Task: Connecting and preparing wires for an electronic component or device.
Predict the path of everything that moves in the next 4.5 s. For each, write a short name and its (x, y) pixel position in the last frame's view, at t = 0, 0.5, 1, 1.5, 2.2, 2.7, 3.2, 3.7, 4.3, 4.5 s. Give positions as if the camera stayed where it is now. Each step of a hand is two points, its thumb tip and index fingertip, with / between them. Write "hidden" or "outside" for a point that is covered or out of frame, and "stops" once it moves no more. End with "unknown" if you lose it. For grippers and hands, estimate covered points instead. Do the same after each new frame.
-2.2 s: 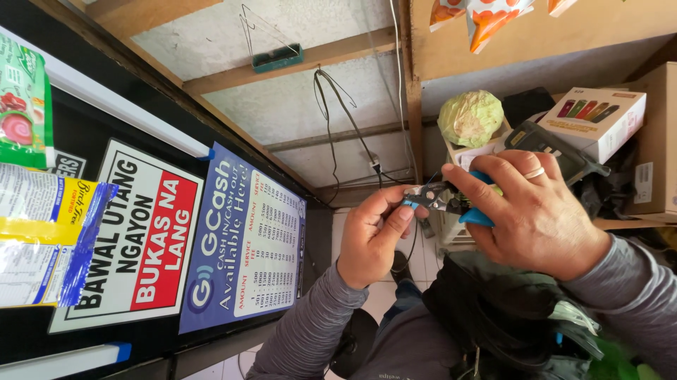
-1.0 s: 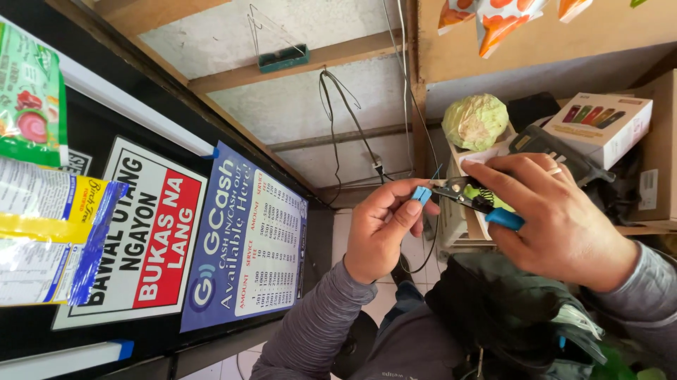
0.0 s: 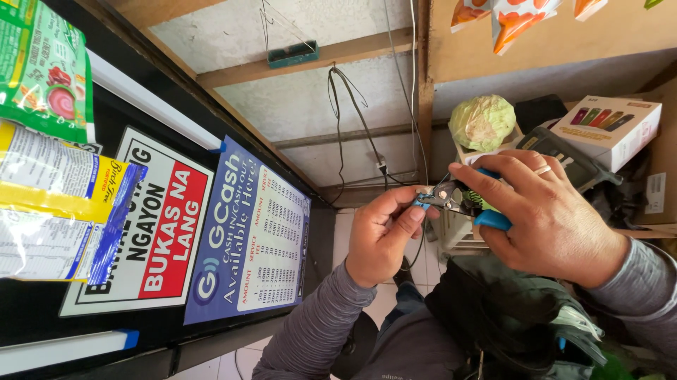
blue-handled wire stripper: (465, 202) (474, 192) (539, 179) (493, 200) (589, 207) (505, 206) (600, 201) outside hidden hidden
thin black cable with blue holder: (422, 202) (426, 202) (437, 209) (462, 218) (467, 222) (480, 222) (473, 219) (463, 215) (459, 217) (479, 225)
left hand: (421, 210)/(430, 192) (419, 211)/(429, 195) (435, 216)/(442, 202) (459, 225)/(460, 216) (465, 227)/(465, 219) (476, 230)/(476, 220) (470, 225)/(472, 215) (465, 219)/(466, 210) (461, 221)/(459, 212) (477, 230)/(478, 213)
right hand: (484, 224)/(453, 164) (508, 203)/(486, 153) (569, 189)/(543, 146) (488, 230)/(482, 211) (581, 214)/(576, 193) (507, 238)/(498, 223) (616, 215)/(603, 182) outside/(639, 352) (545, 371)/(525, 334) (567, 351)/(542, 310)

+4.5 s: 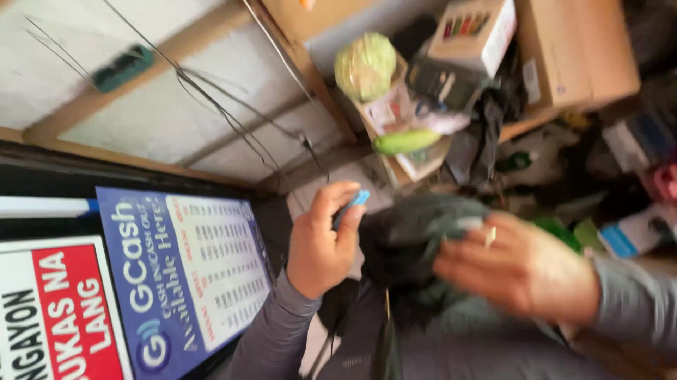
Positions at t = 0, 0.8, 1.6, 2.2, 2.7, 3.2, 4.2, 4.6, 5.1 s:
blue-handled wire stripper: hidden (471, 290) hidden hidden hidden hidden (464, 252) (464, 252) (489, 250)
thin black cable with blue holder: (358, 199) (431, 238) (399, 213) (373, 206) (369, 195) (375, 190) (410, 192) (431, 191) (419, 188)
black zippered case: hidden hidden hidden (428, 274) (425, 248) (453, 252) (455, 241) stops
left hand: (357, 205)/(351, 187) (436, 275)/(428, 265) (412, 238)/(408, 227) (395, 227)/(385, 211) (390, 212)/(382, 196) (396, 207)/(390, 194) (429, 212)/(424, 198) (446, 218)/(445, 204) (438, 210)/(433, 201)
right hand: (480, 286)/(441, 260) (483, 322)/(459, 297) (434, 288)/(415, 252) (452, 306)/(447, 230) (462, 292)/(463, 226) (488, 302)/(498, 247) (485, 238)/(480, 219) (495, 261)/(492, 256) (480, 288)/(487, 271)

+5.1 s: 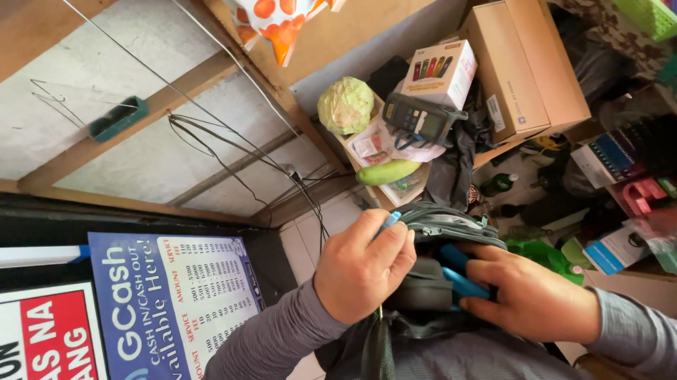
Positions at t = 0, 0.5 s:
blue-handled wire stripper: (459, 274) (454, 291)
thin black cable with blue holder: (390, 220) (375, 214)
left hand: (410, 239)/(403, 231) (396, 231)/(389, 222)
right hand: (465, 308)/(471, 291) (475, 290)/(458, 279)

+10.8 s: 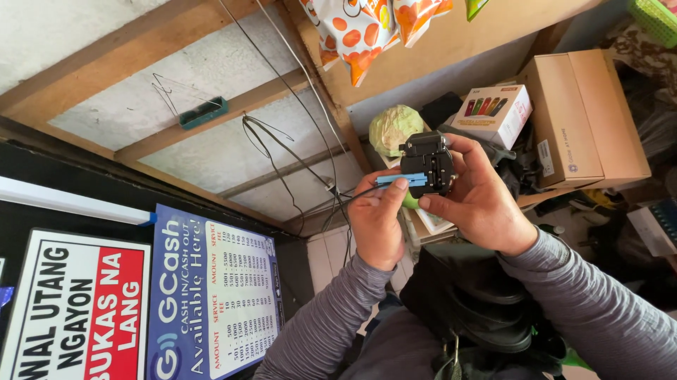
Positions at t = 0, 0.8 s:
right hand: (425, 206)/(437, 141) (469, 144)/(435, 150)

